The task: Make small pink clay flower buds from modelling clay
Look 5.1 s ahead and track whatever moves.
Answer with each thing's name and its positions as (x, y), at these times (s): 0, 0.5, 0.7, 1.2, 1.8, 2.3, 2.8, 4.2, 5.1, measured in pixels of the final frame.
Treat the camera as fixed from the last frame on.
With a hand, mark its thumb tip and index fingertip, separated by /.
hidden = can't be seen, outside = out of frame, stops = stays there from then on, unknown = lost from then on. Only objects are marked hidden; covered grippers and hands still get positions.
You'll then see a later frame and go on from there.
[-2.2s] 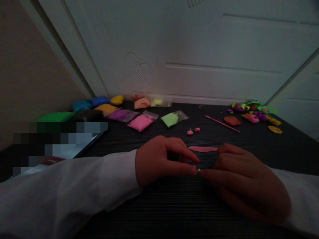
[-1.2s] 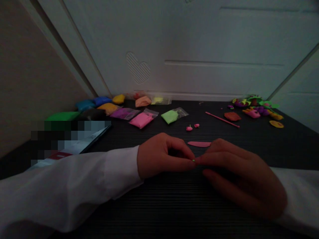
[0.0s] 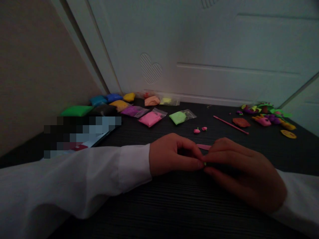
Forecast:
small green clay leaf: (205, 164) (205, 163) (205, 164) (206, 164) (205, 165) (205, 164) (205, 163) (208, 158) (207, 157)
left hand: (204, 168)/(203, 168) (204, 166)/(201, 167) (204, 167)/(202, 168) (204, 167)/(204, 167) (202, 168)/(206, 167) (202, 165)/(206, 166) (203, 168)/(205, 166) (204, 164)/(206, 160) (204, 162)/(206, 158)
right hand: (210, 170)/(202, 161) (211, 169)/(202, 160) (210, 168)/(202, 161) (212, 169)/(204, 162) (213, 169)/(205, 162) (212, 169)/(205, 163) (213, 170)/(206, 163) (214, 165)/(207, 157) (214, 165)/(207, 156)

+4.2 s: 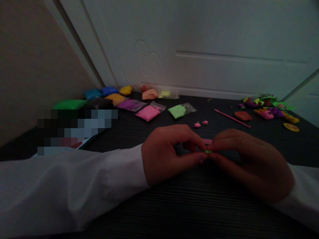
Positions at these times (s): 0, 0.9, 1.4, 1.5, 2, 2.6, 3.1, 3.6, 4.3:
left hand: (204, 158)/(206, 153) (204, 155)/(206, 152) (204, 155)/(205, 152) (205, 155)/(207, 151) (203, 154)/(204, 154) (202, 155)/(205, 153) (203, 154)/(205, 155) (203, 155)/(206, 155) (204, 160)/(205, 161)
right hand: (215, 158)/(207, 151) (215, 158)/(208, 150) (214, 158)/(207, 151) (214, 158)/(207, 150) (214, 160)/(208, 148) (212, 157)/(207, 151) (214, 155)/(209, 152) (214, 155)/(209, 152) (216, 163)/(210, 157)

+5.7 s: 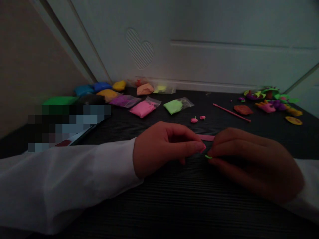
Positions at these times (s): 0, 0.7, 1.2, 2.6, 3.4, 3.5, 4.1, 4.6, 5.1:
small green clay leaf: (208, 157) (206, 156) (206, 154) (205, 153) (205, 158) (204, 158) (204, 157) (203, 147) (203, 143)
small pink clay flower bud: (203, 147) (205, 149) (205, 148) (205, 147) (210, 155) (209, 156) (210, 156) (208, 145) (208, 142)
left hand: (205, 148)/(205, 149) (205, 152)/(204, 148) (206, 151)/(203, 149) (205, 156)/(206, 146) (207, 160)/(213, 138) (205, 158)/(212, 136) (205, 157)/(212, 139) (199, 149)/(201, 146) (200, 146)/(204, 144)
right hand: (215, 162)/(208, 158) (213, 161)/(205, 155) (215, 162)/(207, 155) (216, 161)/(210, 144) (212, 163)/(206, 155) (211, 163)/(207, 155) (211, 165)/(207, 158) (208, 152)/(204, 146) (205, 150)/(205, 144)

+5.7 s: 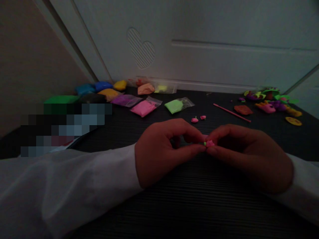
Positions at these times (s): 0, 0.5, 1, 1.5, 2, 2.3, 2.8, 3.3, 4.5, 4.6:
small green clay leaf: (205, 143) (206, 143) (207, 145) (207, 146) (207, 146) (207, 147) (209, 148) (207, 151) stops
small pink clay flower bud: (210, 143) (211, 144) (212, 145) (211, 150) (211, 151) (214, 146) (214, 147) stops
left hand: (205, 148)/(205, 144) (205, 149)/(206, 146) (206, 149)/(207, 147) (206, 148)/(204, 151) (208, 152)/(205, 152) (203, 142)/(207, 148) (202, 153)/(209, 145) (200, 153)/(205, 151) (203, 154)/(207, 147) (203, 154)/(207, 148)
right hand: (207, 154)/(207, 147) (208, 154)/(207, 147) (210, 154)/(208, 147) (211, 157)/(208, 150) (211, 156)/(208, 151) (212, 155)/(209, 148) (211, 157)/(211, 150) (208, 158)/(208, 154) (211, 161)/(210, 151) (210, 160)/(208, 151)

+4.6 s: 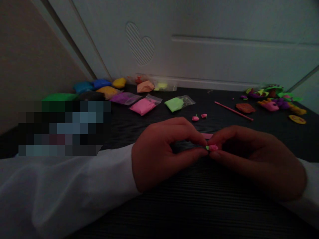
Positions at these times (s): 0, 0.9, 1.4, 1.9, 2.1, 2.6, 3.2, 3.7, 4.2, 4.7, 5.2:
small green clay leaf: (207, 148) (207, 147) (216, 151) (214, 152) (213, 152) (211, 152) (210, 150) (212, 148) (211, 143) (208, 140) (209, 143)
left hand: (204, 153)/(208, 147) (201, 150)/(206, 147) (213, 159)/(226, 158) (213, 156)/(218, 160) (212, 154)/(215, 162) (211, 151)/(211, 161) (211, 152)/(214, 161) (211, 149)/(215, 151) (208, 147)/(208, 141) (208, 147)/(207, 144) (210, 150)/(209, 149)
right hand: (211, 159)/(210, 150) (210, 157)/(208, 146) (215, 156)/(213, 147) (214, 158)/(212, 148) (212, 159)/(212, 150) (211, 157)/(209, 150) (211, 158)/(208, 148) (212, 155)/(212, 146) (211, 152)/(210, 143) (210, 157)/(210, 143) (212, 156)/(210, 148)

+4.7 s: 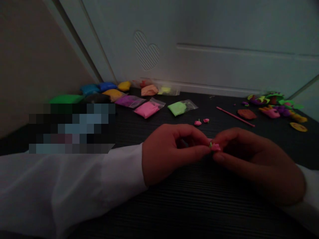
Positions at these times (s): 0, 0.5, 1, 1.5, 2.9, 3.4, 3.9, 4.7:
small green clay leaf: (211, 145) (212, 148) (212, 151) (210, 149) (212, 123) hidden hidden hidden
small pink clay flower bud: (216, 147) (217, 153) (217, 154) (215, 153) (218, 121) (217, 124) (216, 127) (216, 127)
left hand: (211, 152)/(210, 149) (213, 155)/(212, 154) (213, 156)/(213, 154) (209, 152)/(209, 152) (204, 141)/(204, 142) (203, 141)/(201, 143) (200, 153)/(203, 155) (154, 114)/(152, 107)
right hand: (213, 162)/(213, 148) (215, 161)/(213, 153) (218, 162)/(214, 154) (218, 160)/(211, 152) (218, 123)/(214, 118) unknown

